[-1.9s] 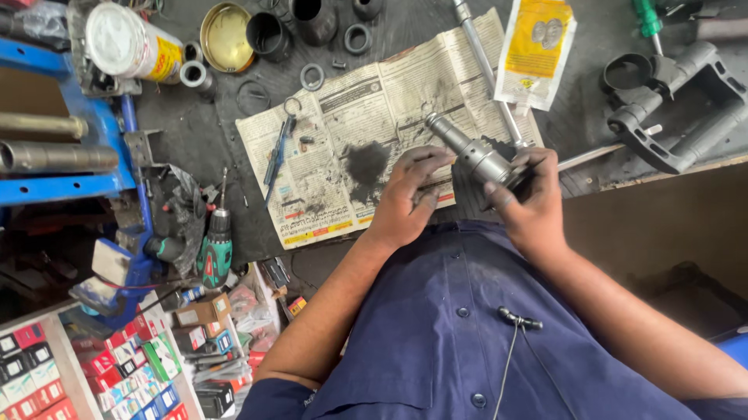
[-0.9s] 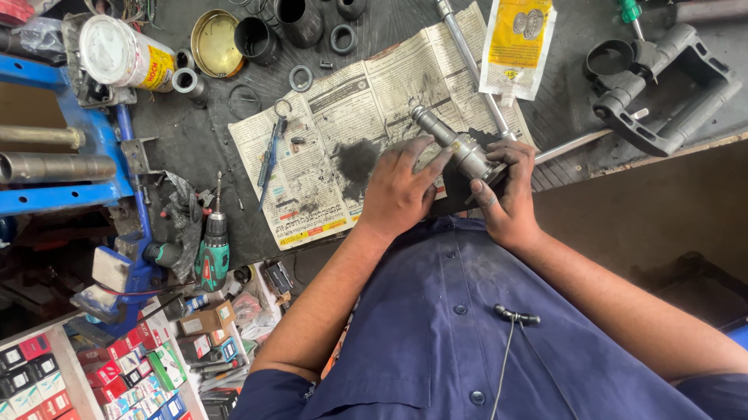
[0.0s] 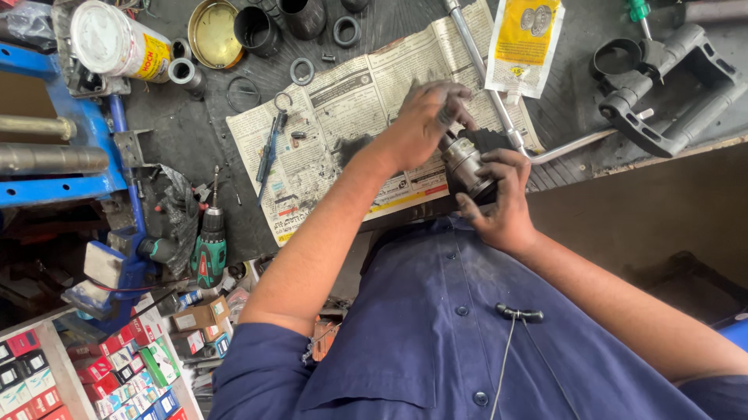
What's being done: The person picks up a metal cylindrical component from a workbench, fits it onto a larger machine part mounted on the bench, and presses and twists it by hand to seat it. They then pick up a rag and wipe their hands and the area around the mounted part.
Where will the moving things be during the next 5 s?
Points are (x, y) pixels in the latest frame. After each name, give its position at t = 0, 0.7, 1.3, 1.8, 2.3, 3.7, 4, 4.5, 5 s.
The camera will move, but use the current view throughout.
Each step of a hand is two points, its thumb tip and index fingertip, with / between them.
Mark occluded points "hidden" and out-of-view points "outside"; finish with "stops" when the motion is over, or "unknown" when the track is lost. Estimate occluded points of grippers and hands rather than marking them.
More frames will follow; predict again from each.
metal cylindrical component with square flange: (463, 160) (460, 165) (472, 160) (475, 155) stops
left hand: (458, 104)/(475, 128) (448, 125)/(476, 149) (450, 143)/(482, 145) (438, 174)/(482, 158) (454, 196)/(470, 122) (456, 215)/(468, 143) (450, 212)/(461, 148) (451, 186)/(476, 131) (430, 192)/(469, 168)
right hand: (454, 189)/(480, 159) (450, 197)/(474, 174) (478, 172)/(498, 142) (495, 157)/(506, 131) (497, 153)/(512, 126) stops

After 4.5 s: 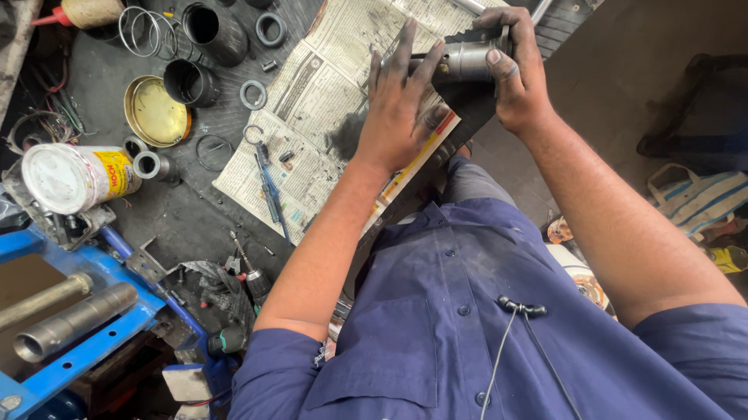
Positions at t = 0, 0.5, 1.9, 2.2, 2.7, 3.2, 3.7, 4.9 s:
metal cylindrical component with square flange: (460, 62) (457, 62) (454, 80) (458, 80) stops
left hand: (452, 109)/(443, 41) (434, 132)/(457, 83) (440, 149)/(424, 97) (464, 144)/(441, 71) (458, 144)/(439, 74) (436, 144)/(438, 92) (456, 128)/(440, 65) (420, 91)/(445, 67)
right hand: (486, 45)/(481, 12) (484, 43)/(478, 5) (491, 73)/(510, 28) (486, 81)/(484, 25) (487, 81)/(486, 27) (487, 83)/(485, 28) (486, 82)/(485, 27) (486, 84)/(480, 31)

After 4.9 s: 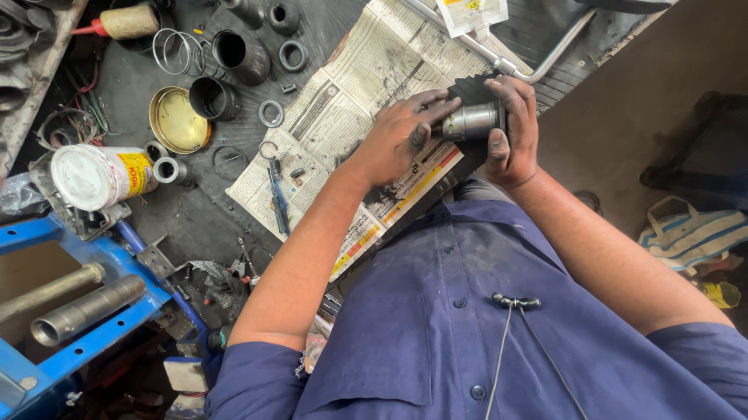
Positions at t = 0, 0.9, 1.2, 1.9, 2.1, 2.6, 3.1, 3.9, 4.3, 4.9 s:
metal cylindrical component with square flange: (467, 121) (468, 116) (465, 111) (458, 105) (452, 95) (461, 109) (456, 116) (454, 113) (455, 103) (447, 94)
left hand: (429, 126)/(455, 102) (438, 182)/(465, 150) (439, 183)/(462, 140) (424, 156)/(448, 102) (396, 125)/(435, 86) (451, 158)/(443, 94) (440, 177)/(438, 105) (429, 139)/(433, 97) (427, 135)/(441, 97) (448, 160)/(458, 122)
right hand: (491, 128)/(490, 77) (498, 91)/(492, 63) (485, 79)/(488, 59) (479, 62)/(469, 52) (475, 30)/(474, 33) (484, 105)/(477, 88) (475, 113)/(465, 91) (476, 109)/(463, 93) (472, 86)/(455, 70) (459, 52)/(454, 38)

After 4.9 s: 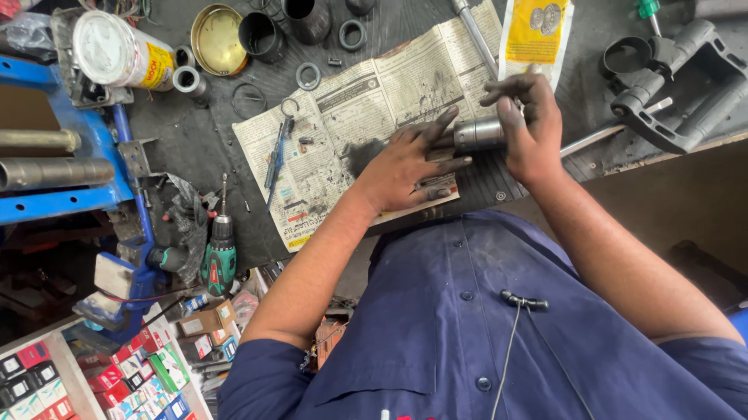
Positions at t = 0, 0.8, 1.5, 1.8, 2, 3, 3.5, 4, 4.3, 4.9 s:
metal cylindrical component with square flange: (475, 135) (458, 119) (454, 109) (456, 108) (457, 106) (471, 99) (381, 199) (311, 281) (299, 293) (290, 306)
left hand: (448, 192)/(472, 164) (441, 153)/(449, 107) (451, 159)/(455, 117) (452, 167)/(463, 129) (445, 170)/(467, 136) (287, 226)/(358, 163) (258, 347)/(288, 280) (270, 364)/(237, 330) (292, 359)/(246, 325) (313, 339)/(266, 307)
right hand: (502, 105)/(503, 91) (449, 75)/(457, 55) (433, 37)/(440, 16) (432, 36)/(441, 14) (431, 34)/(441, 10) (505, 110)/(510, 47) (412, 207)/(384, 219) (330, 308)/(333, 283) (316, 318)/(329, 287) (306, 323)/(321, 285)

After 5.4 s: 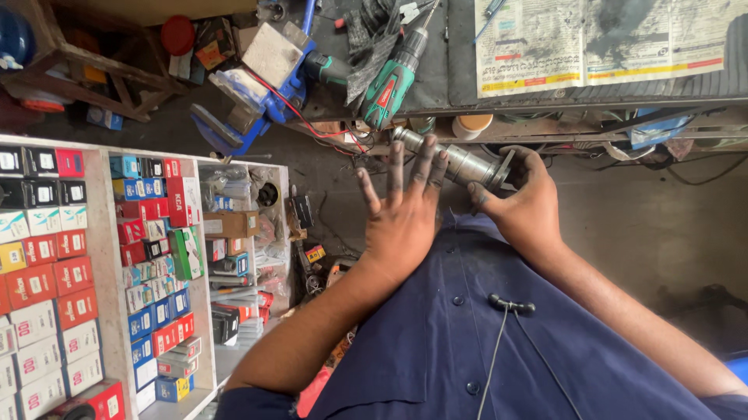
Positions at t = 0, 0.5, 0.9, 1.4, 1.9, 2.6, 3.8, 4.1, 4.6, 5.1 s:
metal cylindrical component with square flange: (462, 163) (461, 167) (461, 177) (462, 161) (438, 123) (224, 133) (205, 80) (218, 106) (215, 107) (225, 102)
vise handle rod: (249, 156) (249, 156) (249, 156) hidden hidden hidden hidden hidden (295, 187) (288, 168)
left hand: (431, 204)/(442, 153) (436, 201)/(442, 157) (451, 213)/(456, 168) (448, 205)/(453, 153) (365, 118)/(329, 85) (121, 65)/(120, 32) (192, 36)/outside (100, 104)/(147, 58) (239, 165)/(247, 145) (221, 158)/(234, 139)
right hand: (472, 188)/(504, 154) (482, 189)/(500, 161) (481, 193)/(493, 163) (489, 170)/(487, 157) (469, 130)/(455, 121) (292, 152)/(288, 89) (243, 134)/(228, 84) (214, 130)/(199, 80) (210, 126)/(201, 79) (222, 122)/(208, 82)

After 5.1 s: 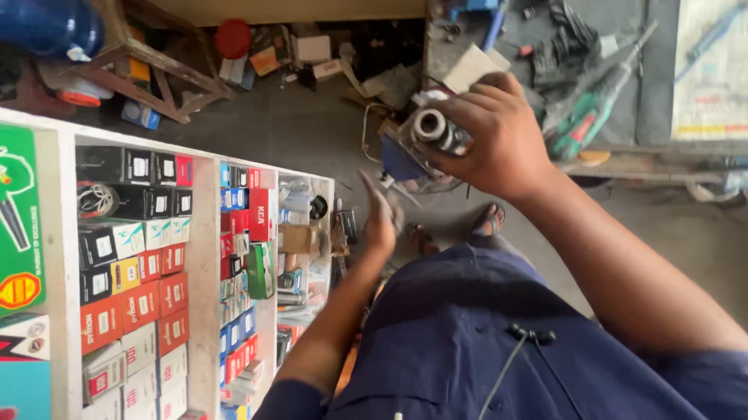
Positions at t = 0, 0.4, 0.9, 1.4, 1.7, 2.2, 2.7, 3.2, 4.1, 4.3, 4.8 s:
metal cylindrical component with square flange: (442, 131) (445, 130) (440, 126) (445, 123) (446, 121) (446, 126) (439, 128) (436, 132) (420, 130) stops
vise handle rod: (402, 192) (364, 155) (363, 156) (346, 147) (366, 161) (402, 198) (370, 182) hidden hidden hidden hidden
dirty dark grey rag: (569, 56) (569, 56) (569, 56) (569, 56) (569, 56) (569, 56) (569, 56) (569, 56) (629, 156) (654, 122) outside
left hand: (370, 182)/(360, 160) (323, 157)/(313, 133) (304, 150)/(305, 124) (299, 176)/(311, 134) (309, 152)/(319, 142) (384, 207)/(373, 173) (329, 194)/(320, 128) (403, 231)/(385, 169) (621, 189)/(593, 101) (662, 115)/(641, 100) outside
right hand: (428, 151)/(432, 109) (429, 142)/(438, 106) (426, 140)/(432, 109) (429, 139)/(437, 112) (434, 143)/(439, 112) (433, 148)/(440, 120) (429, 150)/(428, 110) (428, 153)/(425, 108) (649, 114)/(638, 110) (673, 145)/(681, 114) outside

